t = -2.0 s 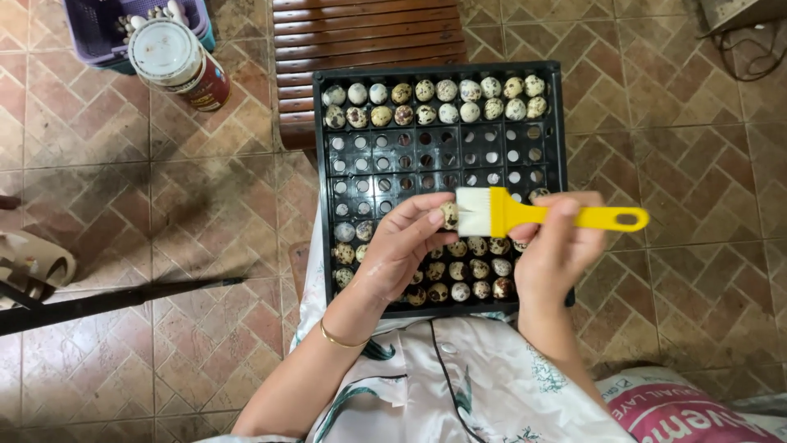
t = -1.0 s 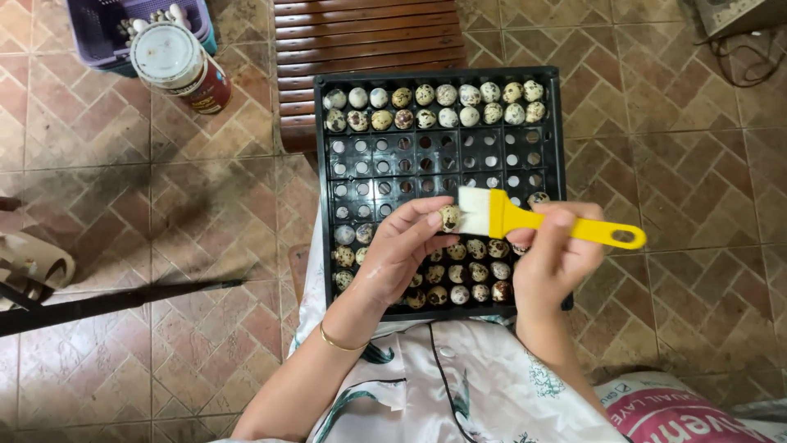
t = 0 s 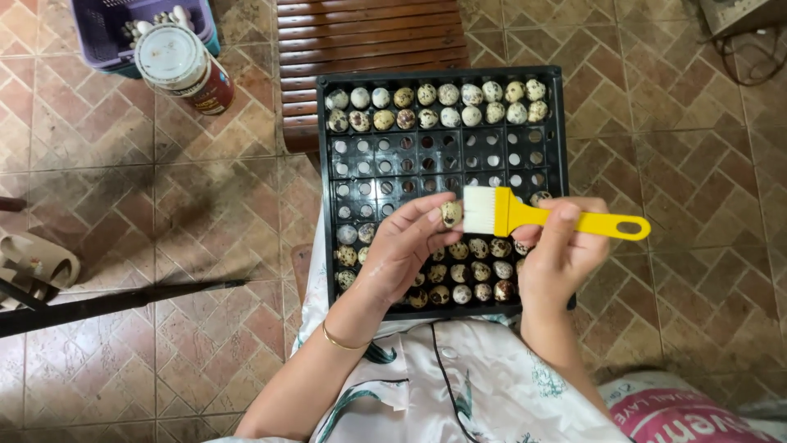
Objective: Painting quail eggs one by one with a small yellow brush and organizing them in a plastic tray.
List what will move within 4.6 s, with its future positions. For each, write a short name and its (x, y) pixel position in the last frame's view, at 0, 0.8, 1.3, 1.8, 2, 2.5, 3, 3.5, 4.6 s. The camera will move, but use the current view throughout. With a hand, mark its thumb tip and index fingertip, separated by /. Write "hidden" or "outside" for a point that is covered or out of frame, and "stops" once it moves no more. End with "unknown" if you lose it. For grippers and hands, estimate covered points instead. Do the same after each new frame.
yellow brush with white bristles: (552, 219) (551, 221) (539, 222) (550, 223) (533, 217) (549, 206) (524, 196) (533, 171) (525, 186)
right hand: (574, 205)/(545, 208) (571, 208)/(543, 210) (569, 207)/(538, 211) (579, 211)/(552, 210) (559, 204)/(528, 209) (577, 190)/(549, 192) (538, 182)/(514, 191) (524, 174)/(522, 164) (531, 166)/(509, 179)

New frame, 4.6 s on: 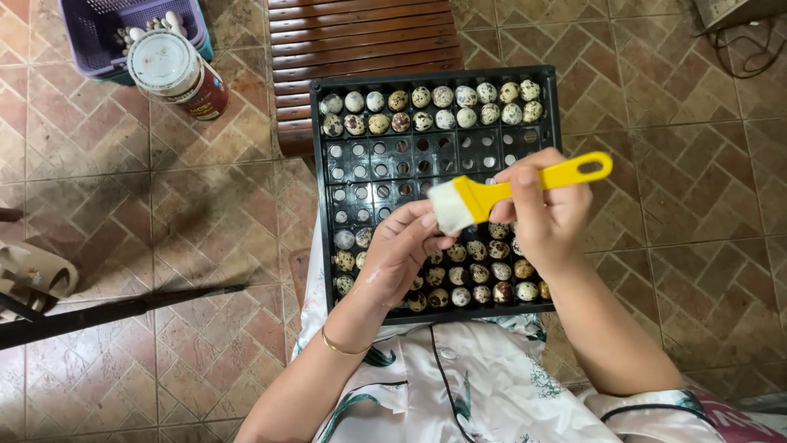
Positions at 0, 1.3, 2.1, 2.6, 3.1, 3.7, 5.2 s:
yellow brush with white bristles: (519, 187) (530, 214) (527, 216) (542, 224) (540, 224) (540, 225) (551, 216)
cream speckled quail egg: hidden (443, 217) (443, 218) (443, 218) (453, 222) (448, 220) (372, 178)
left hand: (431, 217)/(445, 205) (435, 218)/(447, 200) (433, 216)/(446, 198) (440, 222)/(448, 202) (440, 219)/(453, 201) (437, 219)/(451, 200) (375, 179)/(378, 163)
right hand: (525, 167)/(503, 179) (551, 200)/(524, 206) (555, 203)/(523, 205) (572, 210)/(538, 212) (550, 209)/(527, 212) (557, 210)/(527, 212) (567, 199)/(542, 208)

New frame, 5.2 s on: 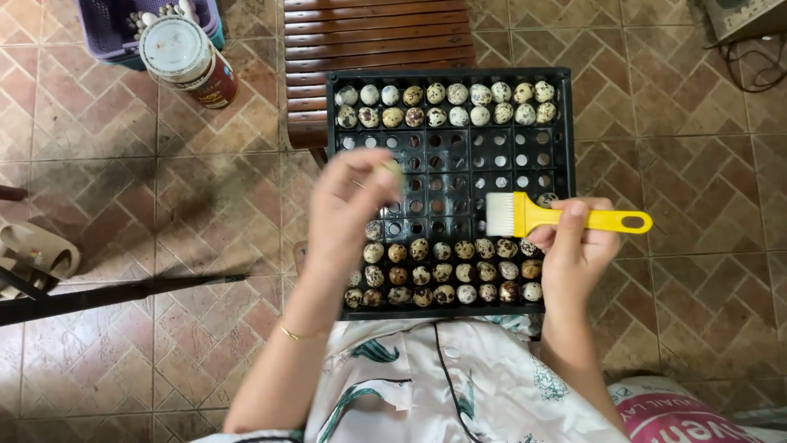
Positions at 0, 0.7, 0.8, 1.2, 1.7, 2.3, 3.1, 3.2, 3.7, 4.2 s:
yellow brush with white bristles: (564, 218) (588, 220) (588, 220) (584, 216) (579, 219) (567, 230) (575, 230) stops
cream speckled quail egg: (390, 171) (365, 151) (362, 148) (351, 139) stops
tan dark-speckled quail egg: (396, 252) (396, 252) (396, 252) (414, 245) (439, 236) (474, 222) (469, 217) (464, 215) (470, 219) (473, 223)
left hand: (393, 172)/(396, 156) (358, 139)/(352, 132) (359, 140)/(352, 133) (421, 269)/(403, 252) (410, 255)/(412, 233) (466, 220)/(478, 213) (455, 215)/(470, 203) (459, 216)/(469, 203) (462, 221)/(471, 211) (462, 225)/(472, 214)
right hand: (581, 202)/(555, 209) (618, 203)/(583, 207) (616, 203)/(582, 207) (605, 203)/(582, 209) (606, 203)/(575, 208) (598, 223)/(563, 222) (605, 219)/(568, 219) (607, 219)/(569, 220) (609, 220)/(575, 218) (594, 209)/(562, 215)

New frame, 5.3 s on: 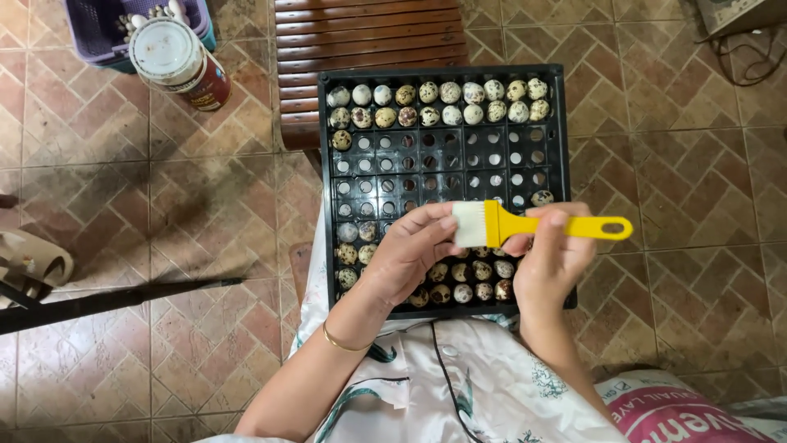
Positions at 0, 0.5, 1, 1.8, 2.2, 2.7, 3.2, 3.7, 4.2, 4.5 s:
yellow brush with white bristles: (540, 225) (556, 219) (549, 216) (548, 221) (560, 221) (561, 224) (544, 221) (554, 222) stops
right hand: (571, 212)/(538, 217) (590, 206)/(554, 210) (578, 202)/(541, 207) (582, 209)/(544, 212) (595, 211)/(554, 211) (598, 212)/(562, 213) (579, 209)/(543, 214) (594, 212)/(557, 213) (602, 213)/(567, 214) (582, 212)/(546, 213)

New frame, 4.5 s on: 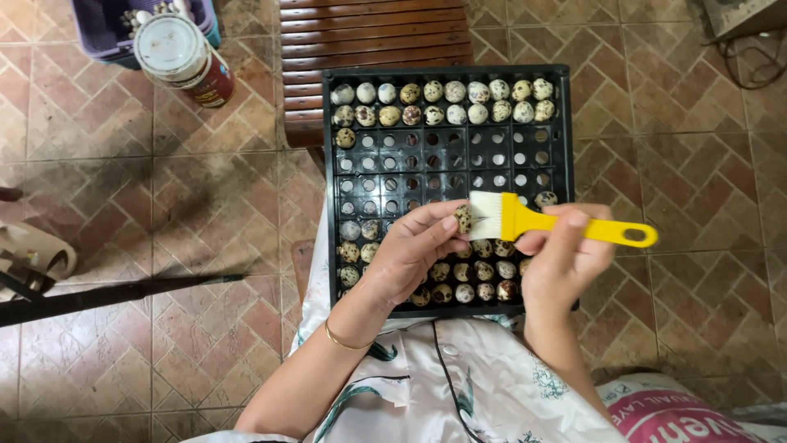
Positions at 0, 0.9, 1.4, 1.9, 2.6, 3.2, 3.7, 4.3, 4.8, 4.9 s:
yellow brush with white bristles: (559, 224) (565, 224) (550, 220) (557, 220) (546, 220) (545, 221) (542, 219) (545, 219) (559, 216) (561, 219)
right hand: (583, 211)/(548, 213) (603, 212)/(567, 212) (590, 209)/(556, 211) (591, 203)/(554, 207) (578, 211)/(543, 213) (583, 207)/(544, 211) (574, 205)/(539, 210) (579, 204)/(543, 209) (593, 206)/(558, 207) (598, 206)/(561, 207)

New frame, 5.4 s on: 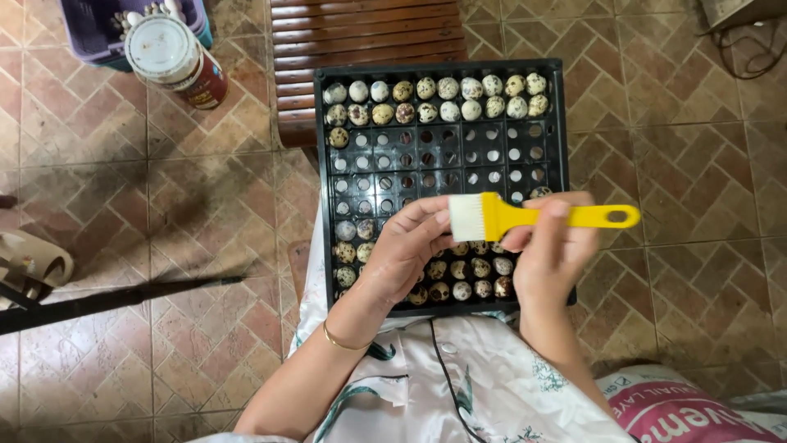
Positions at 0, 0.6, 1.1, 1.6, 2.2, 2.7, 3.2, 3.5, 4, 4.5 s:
yellow brush with white bristles: (541, 217) (550, 215) (552, 219) (544, 216) (539, 214) (547, 219) (535, 217) (528, 216) (549, 217) (524, 217)
right hand: (572, 204)/(539, 206) (586, 204)/(550, 204) (589, 206)/(552, 208) (571, 203)/(538, 207) (570, 202)/(536, 205) (578, 205)/(547, 208) (561, 204)/(531, 209) (555, 201)/(526, 207) (579, 204)/(546, 205) (557, 200)/(526, 208)

